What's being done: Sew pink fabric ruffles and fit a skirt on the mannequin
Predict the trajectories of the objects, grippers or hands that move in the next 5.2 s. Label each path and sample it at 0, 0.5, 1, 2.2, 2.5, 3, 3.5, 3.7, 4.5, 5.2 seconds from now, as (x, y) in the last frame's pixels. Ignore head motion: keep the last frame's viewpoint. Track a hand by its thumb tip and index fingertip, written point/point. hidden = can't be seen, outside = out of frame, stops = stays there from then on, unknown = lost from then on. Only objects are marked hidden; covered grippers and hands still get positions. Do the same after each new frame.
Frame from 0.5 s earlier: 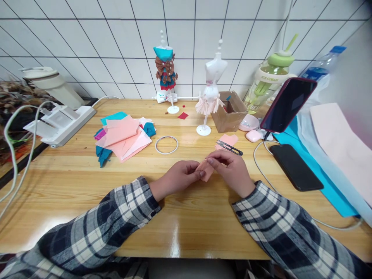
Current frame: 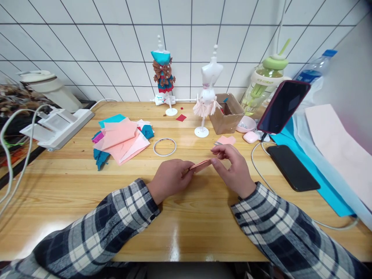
folded pink fabric piece: (201, 165) (198, 165) (187, 157) (187, 155) (188, 155) stops
black thread snips: (226, 149) (226, 149) (227, 148) (206, 169) (206, 169) (209, 168) (208, 167) stops
left hand: (193, 170)/(196, 171) (200, 172)/(201, 158) (192, 161)/(192, 163) (191, 154)/(193, 159) (191, 155)/(192, 160) (196, 161)/(196, 168) stops
right hand: (213, 159)/(211, 152) (208, 163)/(207, 163) (229, 150)/(228, 146) (205, 175)/(205, 170) (204, 175)/(205, 171) (209, 159)/(207, 174) (209, 162)/(204, 172) stops

